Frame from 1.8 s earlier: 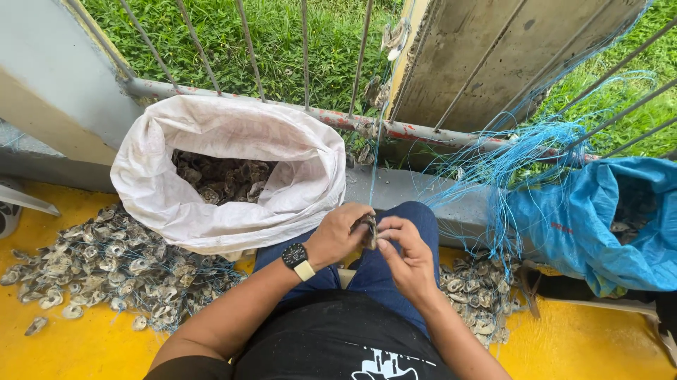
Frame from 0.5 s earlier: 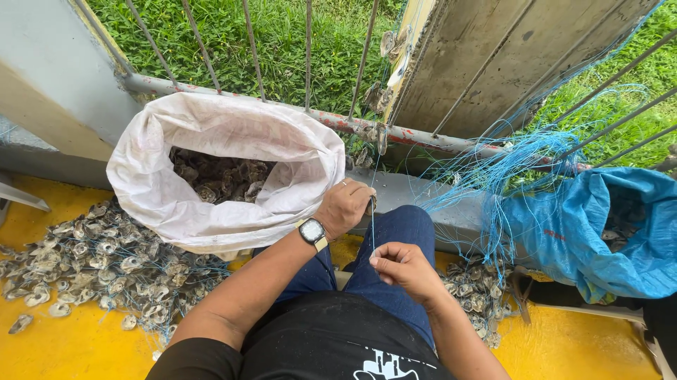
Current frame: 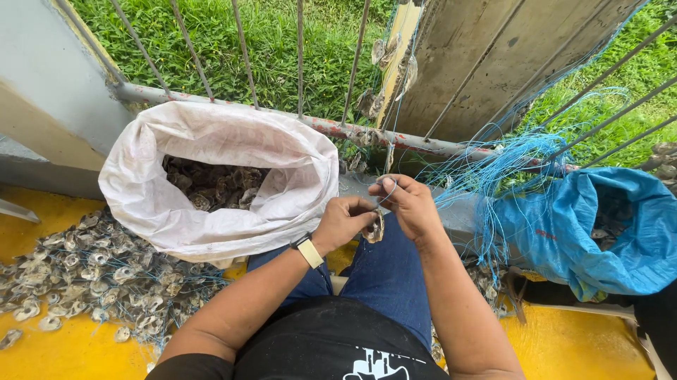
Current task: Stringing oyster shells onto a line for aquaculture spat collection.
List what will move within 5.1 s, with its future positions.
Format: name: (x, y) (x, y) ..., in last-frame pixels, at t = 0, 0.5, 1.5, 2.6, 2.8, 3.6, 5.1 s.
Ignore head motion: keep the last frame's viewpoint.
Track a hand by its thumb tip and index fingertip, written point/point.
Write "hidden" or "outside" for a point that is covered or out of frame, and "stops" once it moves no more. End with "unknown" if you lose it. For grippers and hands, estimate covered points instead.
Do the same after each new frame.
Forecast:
oyster shell: (373, 227) (371, 220) (374, 208) (383, 180) stops
oyster shell: hidden hidden hidden hidden hidden (231, 181) (366, 227)
blue line strung with shells: (387, 174) (380, 184) (380, 175) (370, 151) (371, 144) (372, 141) (391, 162)
left hand: (374, 216)/(377, 212) (370, 210)/(371, 204) (374, 194)/(372, 192) (228, 166)/(233, 161) (226, 176)/(231, 161) (221, 175)/(224, 174) (363, 222)/(369, 215)
right hand: (387, 183)/(381, 183) (383, 231)/(379, 227) (369, 260)/(367, 257) (396, 216)/(391, 210) (395, 216)/(390, 210) (382, 212)/(381, 205) (381, 233)/(379, 227)

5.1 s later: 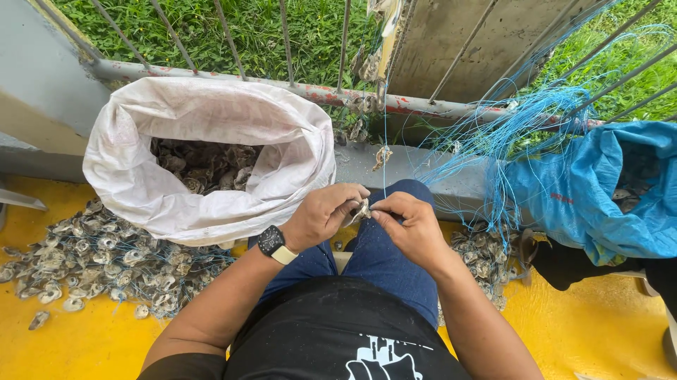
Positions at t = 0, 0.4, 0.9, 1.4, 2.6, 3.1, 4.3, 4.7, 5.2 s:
oyster shell: (361, 210) (366, 208) (379, 218) hidden (369, 217) (369, 206) (370, 221) (373, 224) (372, 218)
left hand: (357, 205)/(362, 198) (353, 211)/(360, 201) (374, 199)/(372, 194) (367, 211)/(370, 204) (369, 209)/(375, 198) (362, 194)/(362, 190) (365, 206)/(366, 202) (368, 216)/(372, 207) (369, 207)/(371, 201)
right hand: (377, 216)/(375, 209) (385, 201)/(387, 198) (378, 203)/(375, 200) (380, 206)/(379, 208) (382, 198)/(377, 198) (377, 203)/(380, 204) (377, 204)/(374, 203) (379, 210)/(379, 211) (380, 209)/(380, 208)

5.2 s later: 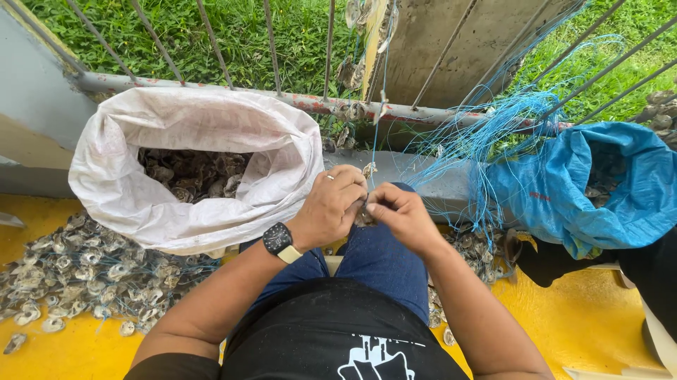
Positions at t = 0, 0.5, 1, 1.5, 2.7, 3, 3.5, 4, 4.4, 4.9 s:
oyster shell: (363, 216) (362, 211) (359, 239) hidden hidden hidden hidden hidden hidden hidden
blue line strung with shells: (374, 144) (383, 141) (385, 143) (375, 153) (357, 62) stops
blue nylon line: hidden hidden hidden hidden hidden hidden outside outside (431, 9) (471, 88)
left hand: (360, 205)/(361, 199) (356, 201)/(355, 198) (356, 227)/(358, 225) (351, 233)/(343, 233) (336, 221)/(335, 209) (336, 220)/(335, 212) outside outside (409, 115)/(419, 100) (237, 190)/(238, 187)
right hand: (371, 208)/(370, 207) (366, 206)/(366, 204) (367, 218)/(370, 216) (355, 225)/(355, 221) (363, 219)/(365, 216) (362, 217)/(363, 213) (360, 210)/(362, 208) (361, 209)/(364, 204) (429, 69)/(419, 52) (471, 148)/(461, 146)

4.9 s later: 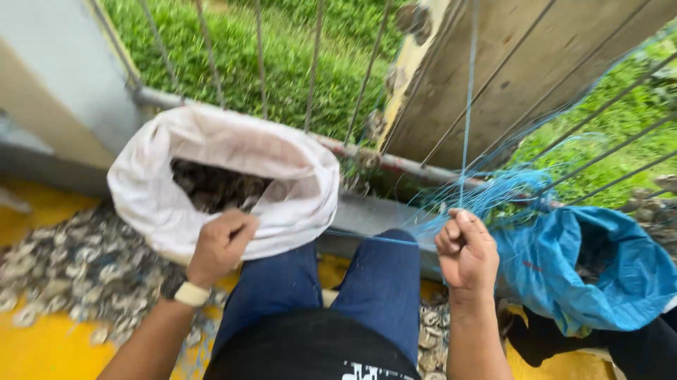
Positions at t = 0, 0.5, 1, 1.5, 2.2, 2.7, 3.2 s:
oyster shell: hidden hidden hidden hidden hidden (260, 211) (333, 230)
blue nylon line: (464, 169) (356, 207) (370, 222) (371, 224) (363, 216) (346, 197) (386, 200)
left hand: (253, 229)/(254, 226) (330, 270)/(328, 269) (274, 247)/(272, 247) (204, 192)/(204, 189) (211, 176)/(208, 170) (247, 213)/(250, 209) (321, 233)/(323, 230)
right hand: (464, 218)/(455, 214) (340, 271)/(343, 242) (330, 277)/(331, 276) (340, 257)/(342, 257) (337, 256)/(338, 257) (326, 248)/(327, 248) (350, 250)/(352, 250)

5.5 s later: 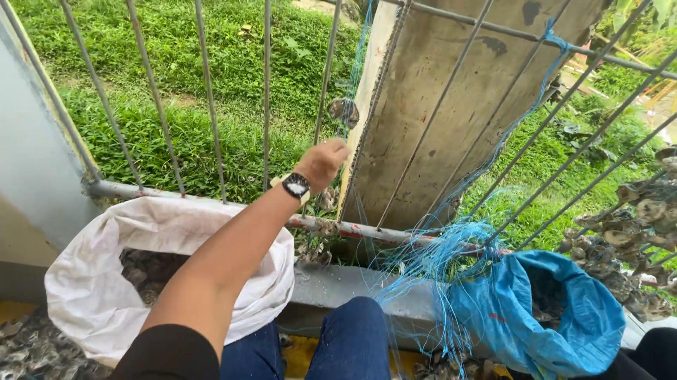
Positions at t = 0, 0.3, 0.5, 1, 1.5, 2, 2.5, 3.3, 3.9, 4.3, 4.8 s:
oyster shell: hidden (344, 121) (346, 120) (347, 117) (353, 115) (352, 116) (345, 120) (346, 123) (353, 110) (344, 114) hidden
blue nylon line: (358, 206) (364, 211) (366, 214) (357, 60) (362, 71) (394, 82) (329, 218) (336, 230) (370, 208) (379, 255) (350, 268)
left hand: (337, 156)/(345, 155) (337, 115)/(345, 114) (339, 107)/(347, 106) (342, 108)/(347, 105) (352, 113)/(352, 96) (350, 115)/(353, 106) (341, 116)/(340, 104) (349, 116)/(347, 115) (345, 100)/(341, 95) (348, 127)/(338, 108) (143, 297)/(142, 293)

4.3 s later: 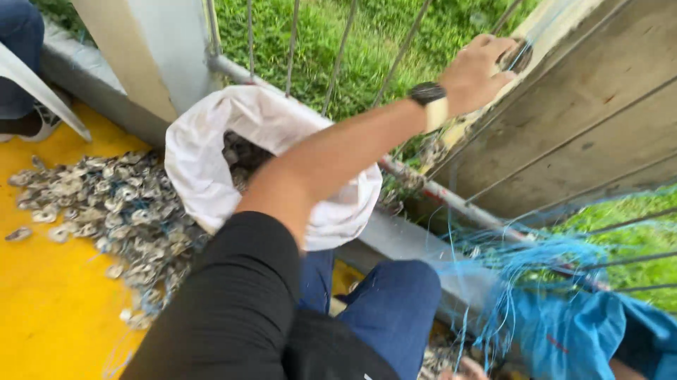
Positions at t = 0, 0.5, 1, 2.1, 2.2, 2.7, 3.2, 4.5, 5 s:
oyster shell: (516, 56) hidden hidden hidden hidden hidden hidden (496, 33) (496, 33)
oyster shell: hidden hidden hidden (361, 232) (369, 239) (377, 249) (386, 260) (450, 125) (459, 110)
blue nylon line: (451, 227) (432, 233) (476, 187) (410, 229) (416, 229) (428, 236) (404, 222) (431, 198) (431, 198)
left hand: (513, 75)/(512, 46) (231, 177)/(231, 173) (256, 164)/(256, 159) (355, 227)/(356, 220) (365, 238)/(366, 234) (372, 248)/(374, 247) (386, 258)/(398, 241) (438, 126)/(443, 126) (449, 105)/(454, 108)
right hand: (454, 375)/(453, 360) (427, 346)/(428, 330) (412, 327)/(417, 322) (388, 279)/(391, 272) (386, 279)/(389, 272) (388, 278)/(391, 271) (396, 268)/(398, 254) unknown

